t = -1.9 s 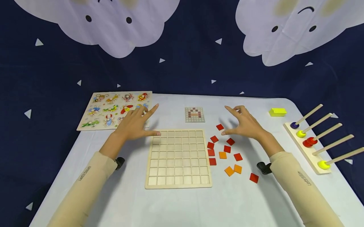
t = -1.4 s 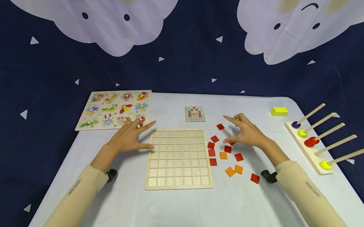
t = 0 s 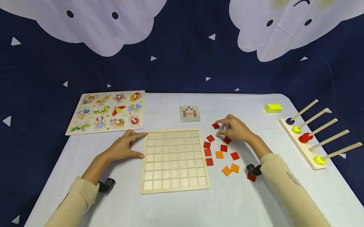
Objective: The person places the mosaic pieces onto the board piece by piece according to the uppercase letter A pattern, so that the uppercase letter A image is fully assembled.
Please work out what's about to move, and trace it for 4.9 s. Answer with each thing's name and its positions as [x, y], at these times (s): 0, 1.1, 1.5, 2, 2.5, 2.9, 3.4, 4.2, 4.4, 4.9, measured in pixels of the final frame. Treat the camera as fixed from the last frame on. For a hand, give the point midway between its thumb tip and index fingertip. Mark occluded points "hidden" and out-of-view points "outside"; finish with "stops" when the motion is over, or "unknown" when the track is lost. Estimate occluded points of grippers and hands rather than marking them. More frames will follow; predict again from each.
red square mosaic tile: [216, 125] [217, 127] [214, 128] [203, 127] [192, 129] [184, 131] [178, 134] [174, 134] stops
right hand: [217, 129] [217, 129] [215, 129] [204, 129] [193, 131] [184, 132] [178, 135] [173, 136] stops

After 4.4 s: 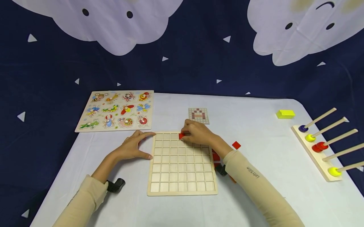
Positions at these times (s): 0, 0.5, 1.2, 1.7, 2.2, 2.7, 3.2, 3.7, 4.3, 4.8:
red square mosaic tile: [220, 143] [220, 143] [220, 143] [220, 143] [220, 143] [220, 144] [220, 144] [221, 143] [207, 139] [196, 139]
right hand: [182, 137] [182, 138] [192, 133] [213, 137] [221, 144] [223, 145] [223, 146] [223, 145] [210, 141] [198, 140]

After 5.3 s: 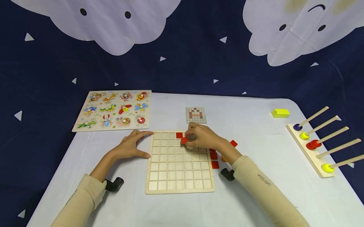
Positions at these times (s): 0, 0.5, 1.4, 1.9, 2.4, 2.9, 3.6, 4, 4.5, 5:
red square mosaic tile: [184, 141] [177, 141] [172, 142] stops
right hand: [186, 142] [179, 142] [173, 144] [173, 144] [186, 142] [204, 143] [213, 148] stops

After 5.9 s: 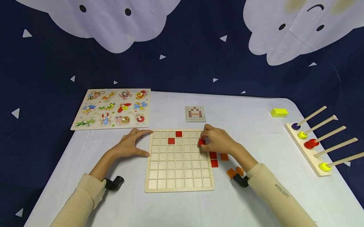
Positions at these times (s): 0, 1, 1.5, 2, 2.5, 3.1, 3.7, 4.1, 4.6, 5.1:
red square mosaic tile: [202, 143] [186, 145] [180, 146] [172, 146] [168, 147] [164, 147] stops
right hand: [202, 144] [186, 147] [180, 148] [173, 148] [168, 149] [165, 150] [163, 149] [170, 147] [188, 146] [205, 149]

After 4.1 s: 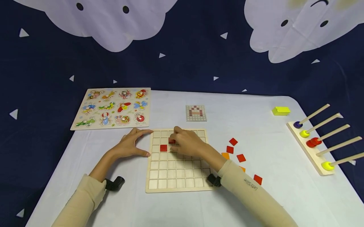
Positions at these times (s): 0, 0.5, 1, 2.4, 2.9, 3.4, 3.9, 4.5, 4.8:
light red square mosaic tile: [214, 156] [214, 156] [214, 156] [214, 156] [214, 155] [214, 155] [215, 154] [209, 153] [198, 151]
right hand: [170, 146] [189, 145] [206, 149] [215, 157] [216, 156] [216, 156] [216, 157] [210, 155] [200, 152]

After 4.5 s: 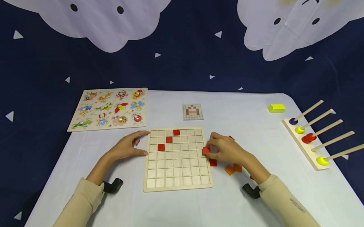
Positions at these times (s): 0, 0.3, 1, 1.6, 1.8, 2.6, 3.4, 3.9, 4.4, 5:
light red square mosaic tile: [206, 151] [195, 149] [173, 152] [166, 152] [163, 152] [160, 154] stops
right hand: [207, 153] [197, 151] [174, 154] [167, 155] [165, 156] [162, 157] [179, 153] [198, 156] [212, 162] [215, 167]

